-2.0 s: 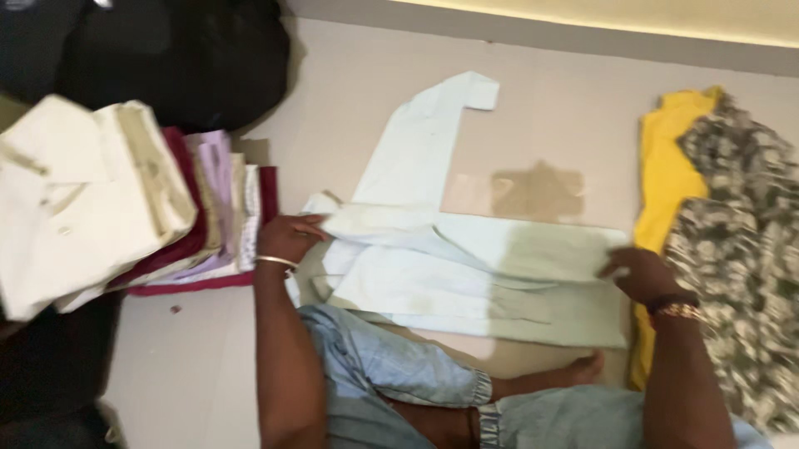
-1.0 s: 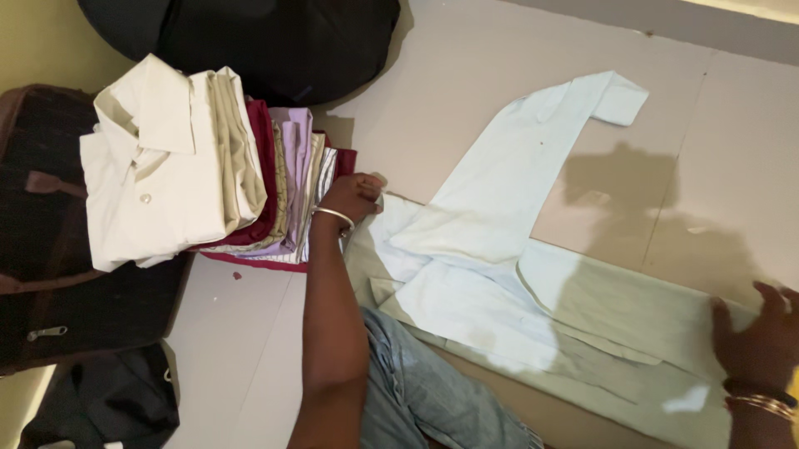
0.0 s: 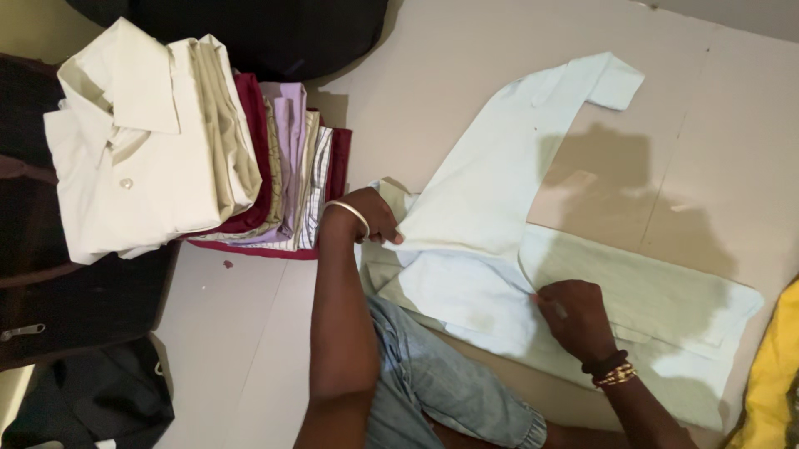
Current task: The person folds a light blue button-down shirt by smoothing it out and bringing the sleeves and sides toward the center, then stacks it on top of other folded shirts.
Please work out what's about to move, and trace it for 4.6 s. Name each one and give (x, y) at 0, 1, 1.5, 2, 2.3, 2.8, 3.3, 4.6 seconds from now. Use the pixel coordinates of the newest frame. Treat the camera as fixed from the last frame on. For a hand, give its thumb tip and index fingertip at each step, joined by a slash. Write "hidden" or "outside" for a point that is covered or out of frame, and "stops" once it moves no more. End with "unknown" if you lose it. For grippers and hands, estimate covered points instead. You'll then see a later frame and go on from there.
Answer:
light blue button-down shirt: (531, 277) (523, 272) (523, 264) (518, 261) (513, 261) (515, 258) (516, 279) (550, 287)
left hand: (401, 240)/(384, 236) (382, 186)/(373, 184) (392, 174)/(382, 171) (459, 188)/(447, 168) (461, 193)/(444, 168) (455, 195)/(445, 176) (455, 222)/(456, 209) (446, 213)/(444, 217)
right hand: (534, 300)/(541, 300) (645, 273)/(681, 245) (702, 274)/(757, 257) (624, 144)/(645, 135) (598, 81)/(608, 102) (738, 38)/(759, 32) outside (769, 360)/(776, 346)

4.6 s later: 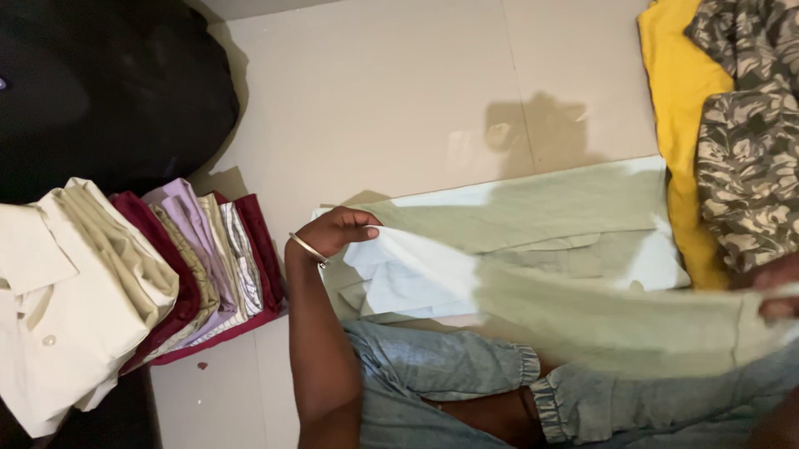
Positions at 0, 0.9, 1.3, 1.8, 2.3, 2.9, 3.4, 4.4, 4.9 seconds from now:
light blue button-down shirt: (493, 256) (488, 248) (485, 240) (485, 242) (457, 248) (443, 230) (436, 195) (474, 194) (494, 241)
left hand: (377, 234)/(379, 238) (374, 218)/(367, 218) (370, 219)/(364, 220) (363, 213)/(359, 212) (394, 224)/(383, 196) (384, 206)/(390, 163) (392, 196)/(379, 162) (446, 324)/(451, 320) (462, 323)/(467, 303)
right hand: (685, 231)/(686, 217) (444, 306)/(458, 284) (424, 305)/(424, 299) (413, 302)/(407, 290) (451, 277)/(447, 229) (435, 260)/(445, 208) (437, 235)/(426, 185) (528, 305)/(542, 288) (583, 312)/(598, 257)

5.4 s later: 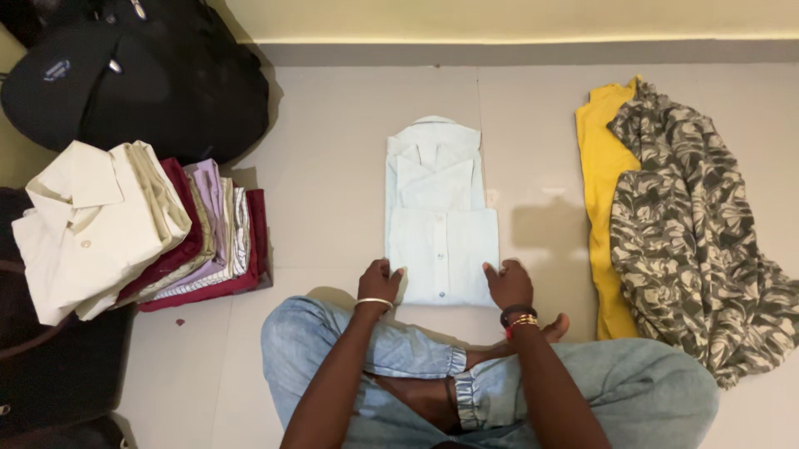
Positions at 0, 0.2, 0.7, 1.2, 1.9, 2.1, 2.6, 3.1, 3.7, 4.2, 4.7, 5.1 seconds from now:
light blue button-down shirt: (438, 218) (437, 222) (435, 217) (433, 219) (441, 293) (435, 288) (438, 282) (433, 281) (433, 276) (435, 284) stops
left hand: (402, 270)/(388, 266) (397, 268)/(388, 267) (395, 259)/(383, 261) (397, 268)/(377, 268) (394, 313)/(384, 297) (384, 236)/(394, 220) (386, 219)/(379, 207) (456, 205)/(445, 200) (474, 208)/(460, 205) (421, 201)/(420, 195) (387, 206)/(385, 202) (422, 322)/(419, 302)
right hand: (485, 266)/(504, 267) (479, 256)/(488, 262) (480, 246)/(494, 248) (478, 258)/(498, 255) (496, 320)/(515, 303) (443, 288)/(454, 267) (409, 323)/(414, 278) (415, 308)/(436, 255) (410, 314)/(455, 257) (411, 315)/(446, 256) (403, 317)/(427, 264) (434, 324)/(450, 278)

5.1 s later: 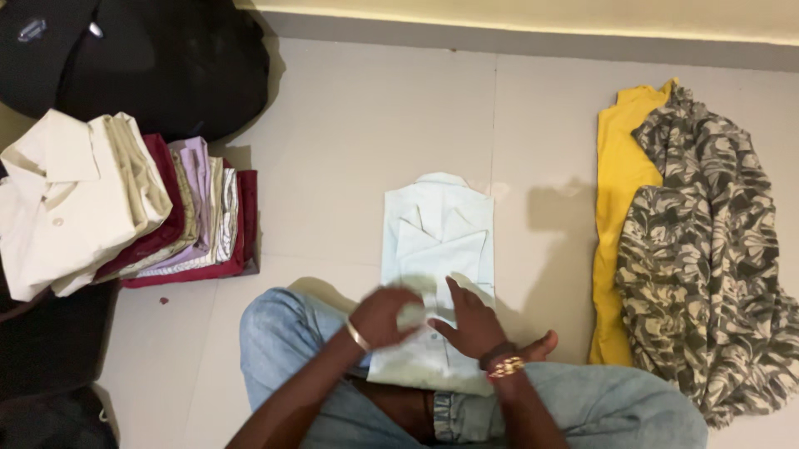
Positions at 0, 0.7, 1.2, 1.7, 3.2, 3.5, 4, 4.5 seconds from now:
light blue button-down shirt: (437, 281) (434, 283) (442, 260) (440, 248) (461, 262) (463, 272) (458, 277) (476, 281)
left hand: (415, 324)/(414, 303) (401, 273)/(398, 278) (400, 232)/(394, 228) (398, 240)/(386, 237) (408, 261)/(403, 276) (409, 264)/(401, 270) (411, 251)/(403, 263) (424, 259)/(421, 252)
right hand: (428, 327)/(450, 278) (482, 330)/(477, 300) (500, 266)/(496, 271) (485, 259)/(497, 280) (516, 275)/(509, 288) (508, 279)/(516, 292) (518, 264)/(511, 280) (549, 279)/(539, 290)

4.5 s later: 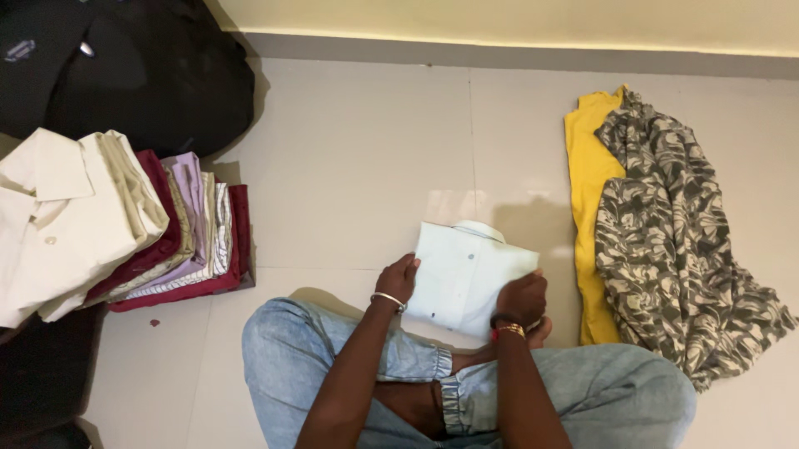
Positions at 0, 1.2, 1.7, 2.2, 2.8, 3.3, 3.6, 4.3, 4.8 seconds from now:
light blue button-down shirt: (469, 278) (450, 286) (454, 283) (478, 286) (440, 281) (439, 264) (441, 260) (440, 263) (440, 267)
left hand: (418, 261)/(414, 256) (410, 260)/(397, 266) (416, 297)/(401, 288) (435, 315)/(438, 301) (403, 275)/(398, 277) (392, 268)/(382, 266) (396, 266)/(390, 274) (401, 261)/(384, 261) (393, 251)/(391, 255)
right hand: (537, 270)/(527, 282) (500, 270)/(512, 283) (422, 283)/(442, 251) (432, 275)/(441, 271) (491, 262)/(487, 262) (490, 266)/(501, 267) (494, 262)/(500, 272) (488, 260)/(501, 265) (489, 256)/(492, 261)

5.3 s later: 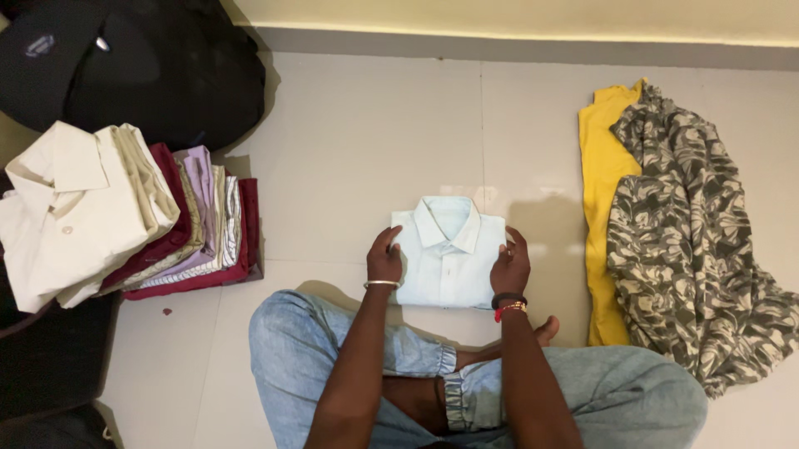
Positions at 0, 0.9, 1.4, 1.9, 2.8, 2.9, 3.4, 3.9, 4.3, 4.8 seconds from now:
light blue button-down shirt: (447, 254) (448, 260) (448, 260) (448, 260) (424, 263) (423, 262) (163, 172) (39, 224) (43, 221) (58, 214)
left hand: (398, 247)/(398, 229) (452, 275)/(429, 236) (466, 307)/(456, 257) (448, 280)/(422, 240) (424, 290)/(411, 279) (425, 290)/(412, 275) (188, 198)/(163, 181) (99, 242)/(94, 247) (33, 286)/(33, 313) (48, 249)/(34, 251)
right hand: (502, 249)/(509, 232) (456, 257)/(488, 229) (460, 241)/(487, 215) (451, 273)/(483, 247) (449, 287)/(451, 270) (451, 282)/(454, 271) (465, 266)/(469, 274) (457, 268)/(462, 276) (450, 273)/(458, 278) (373, 253)/(391, 261)

